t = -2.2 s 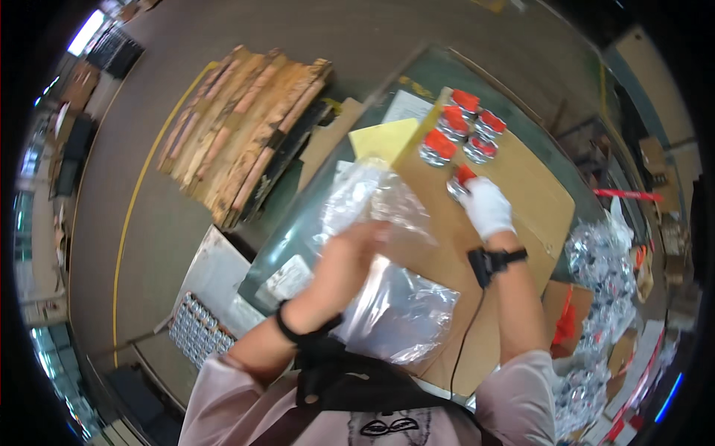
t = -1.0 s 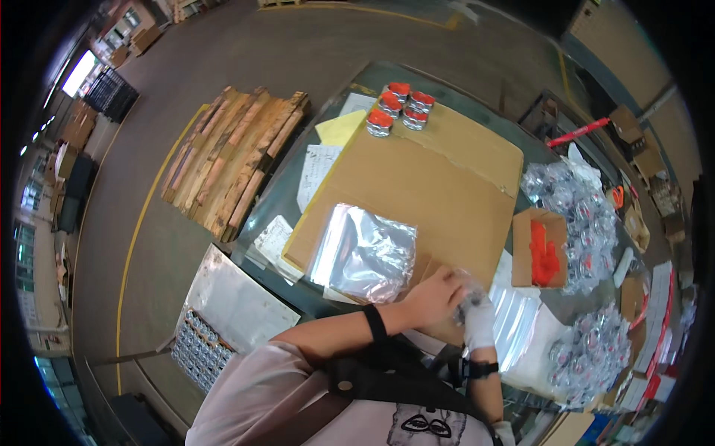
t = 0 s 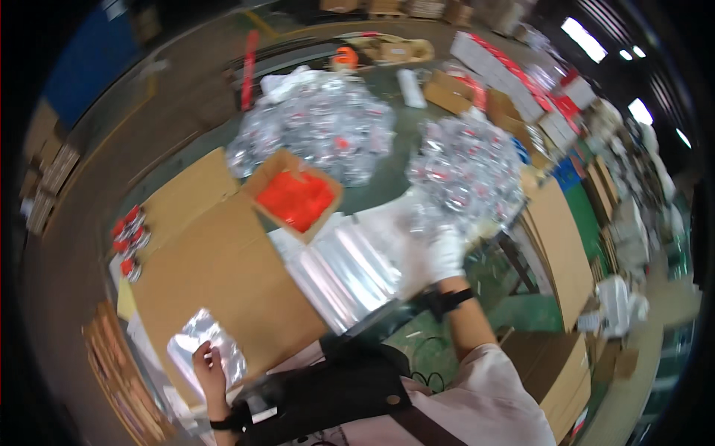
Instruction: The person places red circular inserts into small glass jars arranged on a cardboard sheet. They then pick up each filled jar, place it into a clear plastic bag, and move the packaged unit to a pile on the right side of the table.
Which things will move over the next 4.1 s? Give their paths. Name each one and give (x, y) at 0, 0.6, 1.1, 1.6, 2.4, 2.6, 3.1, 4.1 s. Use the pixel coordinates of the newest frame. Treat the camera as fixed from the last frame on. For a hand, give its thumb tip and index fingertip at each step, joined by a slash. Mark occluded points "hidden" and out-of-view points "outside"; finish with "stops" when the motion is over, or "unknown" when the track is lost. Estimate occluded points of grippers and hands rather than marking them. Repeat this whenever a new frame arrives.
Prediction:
shiny round jar with red insert: (131, 269) (131, 269) (128, 269) (149, 270) (286, 283) (290, 294) (288, 321) (472, 193)
clear plastic bag: hidden (210, 347) (157, 388) (184, 350) (265, 290) (271, 303) (286, 322) (472, 191)
left hand: (212, 351)/(206, 345) (207, 354)/(204, 351) (156, 396)/(159, 387) (188, 347)/(189, 344) (270, 332)/(266, 316) (271, 325)/(270, 312) (290, 342)/(284, 335) (208, 347)/(195, 343)
right hand: (427, 239)/(427, 238) (219, 337)/(224, 328) (133, 277)/(134, 269) (147, 277)/(153, 272) (281, 307)/(283, 303) (295, 304)/(298, 300) (296, 326)/(291, 317) (459, 202)/(466, 199)

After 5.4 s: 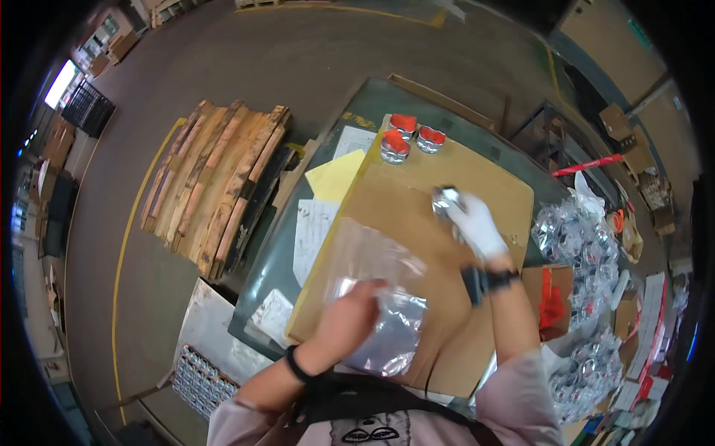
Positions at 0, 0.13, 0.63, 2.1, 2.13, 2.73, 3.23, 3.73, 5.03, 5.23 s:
shiny round jar with red insert: (447, 202) (477, 272) (459, 344) (609, 382) (609, 382) hidden hidden hidden hidden hidden
shiny round jar with red insert: (394, 147) (394, 147) (394, 147) (394, 147) (394, 147) (394, 147) (392, 139) (451, 271) (447, 347) (446, 327)
clear plastic bag: (374, 262) (434, 297) (454, 352) (609, 380) (609, 380) hidden hidden hidden hidden hidden
clear plastic bag: hidden hidden hidden hidden hidden (387, 315) (257, 253) (425, 301) (451, 343) (449, 326)
left hand: (375, 306)/(380, 287) (425, 329)/(432, 317) (472, 383)/(475, 372) (372, 310)/(365, 295) (370, 306)/(361, 292) (376, 332)/(369, 326) (252, 272)/(258, 271) (418, 315)/(420, 306) (435, 368)/(436, 352) (422, 351)/(428, 337)
right hand: (456, 205)/(452, 206) (476, 283)/(470, 273) (451, 346)/(449, 339) (599, 379)/(604, 380) (597, 380)/(604, 379) (401, 332)/(404, 327) (382, 154)/(386, 161) (442, 289)/(450, 276) (449, 358)/(450, 351) (437, 343)/(440, 336)

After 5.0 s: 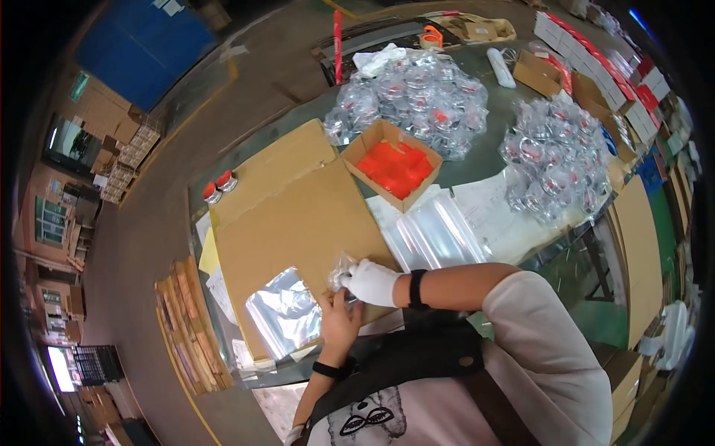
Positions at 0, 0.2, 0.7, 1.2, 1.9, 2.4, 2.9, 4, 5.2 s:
shiny round jar with red insert: (345, 281) (331, 269) (575, 202) hidden hidden hidden hidden hidden hidden
shiny round jar with red insert: (226, 181) (226, 181) (226, 181) (226, 181) (226, 181) (235, 187) (341, 277) (344, 290) (595, 200)
clear plastic bag: (344, 275) (332, 266) (577, 201) hidden hidden hidden hidden hidden hidden
clear plastic bag: hidden hidden hidden hidden (247, 298) (215, 295) (342, 265) (344, 285) (596, 198)
left hand: (356, 303)/(342, 291) (336, 300)/(328, 287) (303, 297)/(299, 288) (291, 308)/(281, 307) (254, 309)/(253, 305) (224, 312)/(228, 313) (345, 262)/(349, 264) (352, 311)/(344, 302) (297, 298)/(292, 290)
right hand: (354, 287)/(352, 281) (331, 285)/(333, 279) (564, 219)/(565, 214) (575, 201)/(577, 195) (237, 299)/(248, 303) (235, 186)/(240, 184) (344, 286)/(342, 275) (361, 298)/(346, 289) (587, 205)/(591, 199)

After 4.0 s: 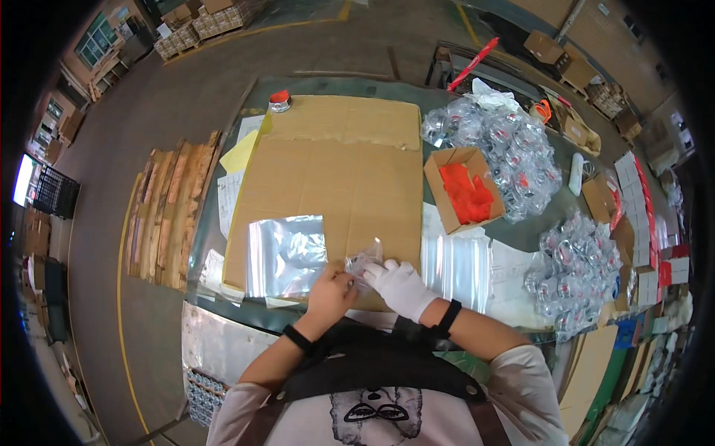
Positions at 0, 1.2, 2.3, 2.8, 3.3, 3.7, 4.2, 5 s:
shiny round jar with red insert: (362, 268) (585, 322) hidden hidden hidden hidden hidden hidden
shiny round jar with red insert: (279, 101) (279, 101) (279, 101) (282, 116) (378, 260) (373, 258) (371, 263) (594, 276)
clear plastic bag: (364, 263) (586, 321) hidden hidden hidden hidden hidden hidden
clear plastic bag: hidden hidden (231, 215) (230, 193) (376, 249) (366, 254) (373, 261) (594, 274)
left hand: (356, 290)/(353, 277) (306, 247)/(305, 236) (209, 227)/(215, 226) (236, 209)/(234, 204) (366, 252)/(369, 243) (344, 239)/(352, 237) (366, 285)/(361, 275) (248, 259)/(228, 256)
right hand: (375, 284)/(366, 268) (577, 321)/(582, 319) (248, 187)/(253, 190) (290, 115)/(295, 115) (368, 278)/(369, 262) (383, 280)/(391, 258) (382, 279)/(379, 267) (580, 281)/(581, 283)

